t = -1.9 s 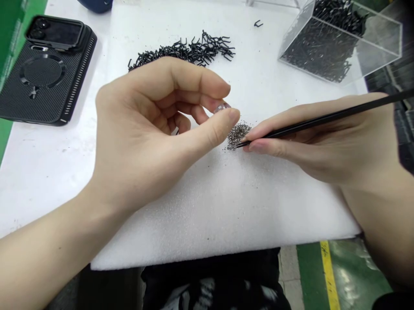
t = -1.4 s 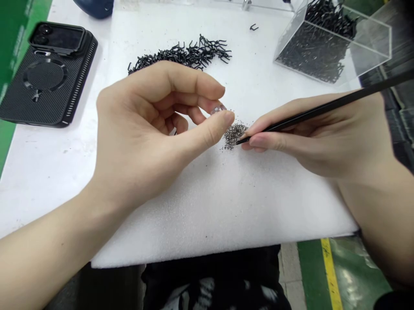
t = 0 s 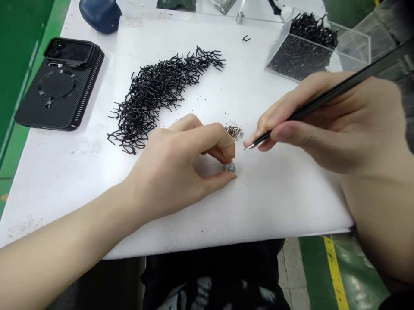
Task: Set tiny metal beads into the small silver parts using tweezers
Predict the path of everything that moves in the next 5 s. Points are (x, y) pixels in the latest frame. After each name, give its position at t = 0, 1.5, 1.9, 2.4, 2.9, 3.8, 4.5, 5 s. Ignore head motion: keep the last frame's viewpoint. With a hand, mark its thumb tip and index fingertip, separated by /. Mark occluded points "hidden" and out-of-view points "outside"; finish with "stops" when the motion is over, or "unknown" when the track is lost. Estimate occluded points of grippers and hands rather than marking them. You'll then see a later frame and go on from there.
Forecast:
black tweezers: (329, 95) (300, 125) (298, 124) (298, 123) (312, 105) (316, 105) (304, 122) (299, 129)
left hand: (222, 171)/(233, 165) (223, 168)/(224, 163) (223, 168)/(222, 165) (223, 169)/(223, 164) (228, 169)/(223, 170) (220, 176)/(230, 174) (228, 171)/(225, 172) (228, 173)/(225, 173)
right hand: (261, 138)/(267, 130) (249, 163)/(251, 158) (249, 164)/(252, 159) (248, 161)/(252, 156) (243, 144)/(242, 143) (244, 146)/(247, 144) (246, 164)/(249, 161) (243, 163)/(246, 160)

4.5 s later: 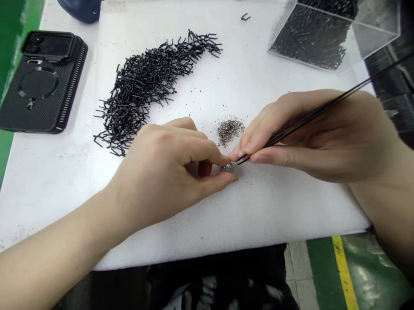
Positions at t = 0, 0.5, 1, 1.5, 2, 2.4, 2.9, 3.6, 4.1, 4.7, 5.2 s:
black tweezers: (320, 110) (314, 120) (313, 118) (313, 115) (312, 119) (314, 117) (324, 99) (323, 98) (332, 96) (327, 139) (325, 140)
left hand: (228, 172)/(224, 172) (227, 173)/(225, 174) (229, 171)/(221, 173) (228, 171)/(222, 172) (228, 174)/(222, 175) (228, 172)/(220, 175) (228, 171)/(227, 173) (227, 171)/(225, 173) (227, 172)/(226, 172) (220, 160)/(213, 159) (226, 169)/(219, 161)
right hand: (247, 164)/(251, 161) (245, 163)/(247, 160) (246, 161)/(251, 158) (245, 162)/(250, 156) (245, 162)/(249, 156) (247, 164)/(250, 160) (252, 155)/(259, 153) (251, 155)/(254, 152) (264, 159)/(265, 157) (308, 196)/(293, 195) (310, 201)/(290, 193)

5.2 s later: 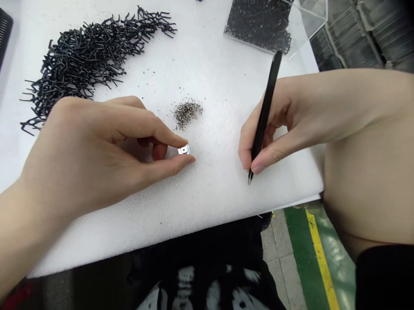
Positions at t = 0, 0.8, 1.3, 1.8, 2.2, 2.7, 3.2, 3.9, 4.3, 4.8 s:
black tweezers: (265, 116) (235, 67) (237, 88) (235, 90) (235, 90) (233, 90) (230, 93) (230, 93) (237, 196) (215, 208)
left hand: (183, 154)/(176, 147) (186, 158)/(182, 157) (185, 157)/(182, 160) (186, 158)/(182, 162) (184, 158)/(183, 160) (185, 157)/(182, 160) (187, 159)/(184, 160) (187, 158)/(184, 159) (186, 163)/(186, 160) (181, 160)/(185, 161)
right hand: (257, 175)/(243, 171) (197, 137)/(196, 130) (194, 145)/(191, 138) (193, 145)/(192, 136) (193, 145)/(190, 136) (193, 144)/(190, 134) (195, 142)/(184, 138) (195, 141)/(184, 139) (178, 233)/(179, 228) (172, 236)/(147, 256)

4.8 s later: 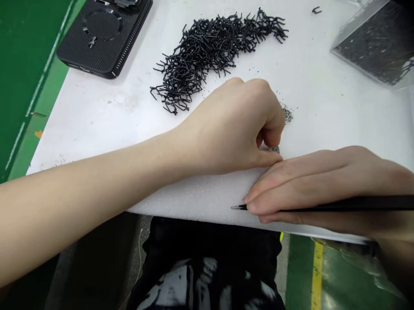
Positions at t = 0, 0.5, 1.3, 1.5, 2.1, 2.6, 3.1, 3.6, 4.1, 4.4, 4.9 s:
black tweezers: (330, 205) (361, 179) (396, 103) (393, 104) (392, 103) (397, 109) outside (321, 130) stops
small silver metal part: (274, 150) (273, 150) (275, 147) (275, 146) (274, 147) (275, 146) (273, 146) (272, 149) (268, 172) (269, 173) (274, 173)
left hand: (267, 152)/(267, 154) (271, 154)/(269, 156) (280, 148)/(270, 151) (280, 150)/(270, 151) (276, 150)/(271, 150) (276, 147)/(271, 153) (274, 152)/(272, 150) (275, 155)/(270, 155) (273, 183)/(260, 168) (270, 183)/(260, 170) (278, 180)/(281, 177)
right hand: (270, 216)/(254, 224) (306, 190)/(301, 190) (308, 141)/(316, 136) (309, 142)/(316, 134) (303, 141)/(314, 133) (306, 145)/(313, 136) (369, 71)/(383, 70) (365, 98)/(336, 80) (232, 93)/(219, 97) (246, 88)/(220, 86) (353, 51)/(348, 46)

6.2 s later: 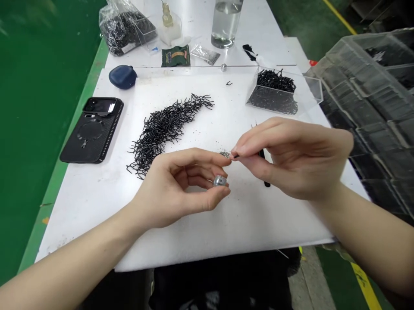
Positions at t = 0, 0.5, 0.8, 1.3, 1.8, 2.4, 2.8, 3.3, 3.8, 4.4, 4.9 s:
small silver metal part: (220, 181) (218, 164) (219, 163) (218, 161) (217, 161) (217, 161) (217, 161) (218, 162) (219, 169) stops
small black forked piece: (235, 155) (231, 159) (233, 158) (229, 161) (230, 161) (229, 161) (229, 161) (230, 162) (230, 171) stops
left hand: (227, 193)/(230, 167) (218, 182)/(224, 157) (223, 176)/(223, 153) (224, 170)/(220, 153) (225, 171)/(220, 156) (225, 170)/(219, 155) (225, 170)/(219, 156) (222, 172)/(218, 157) (225, 180)/(218, 165) (225, 181)/(216, 166) (229, 183)/(218, 165)
right hand: (240, 159)/(241, 159) (233, 166)/(236, 151) (234, 163)/(248, 129) (233, 166)/(245, 130) (233, 165)/(231, 149) (230, 165)/(234, 150) (229, 165)/(236, 156) (232, 166)/(236, 162) (233, 172)/(243, 172) (233, 174)/(242, 172) (229, 176)/(240, 169)

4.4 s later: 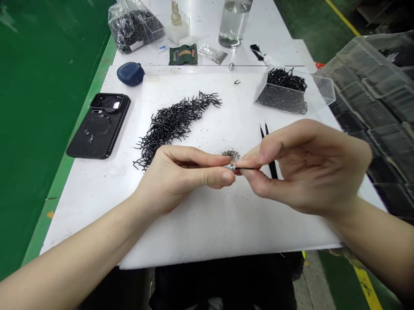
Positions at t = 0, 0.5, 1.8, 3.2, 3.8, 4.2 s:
small silver metal part: (230, 166) (232, 166) hidden (236, 195) stops
small black forked piece: (243, 168) (243, 168) (265, 133) (259, 140) (258, 148) (260, 145)
left hand: (238, 178)/(229, 162) (243, 179)/(231, 161) (243, 202)/(247, 203) (229, 188)/(272, 148) (231, 192)/(274, 158) (226, 183)/(274, 154)
right hand: (245, 172)/(260, 167) (240, 173)/(258, 164) (260, 139)/(289, 120) (252, 148)/(279, 134) (251, 155)/(276, 146) (253, 153)/(281, 142)

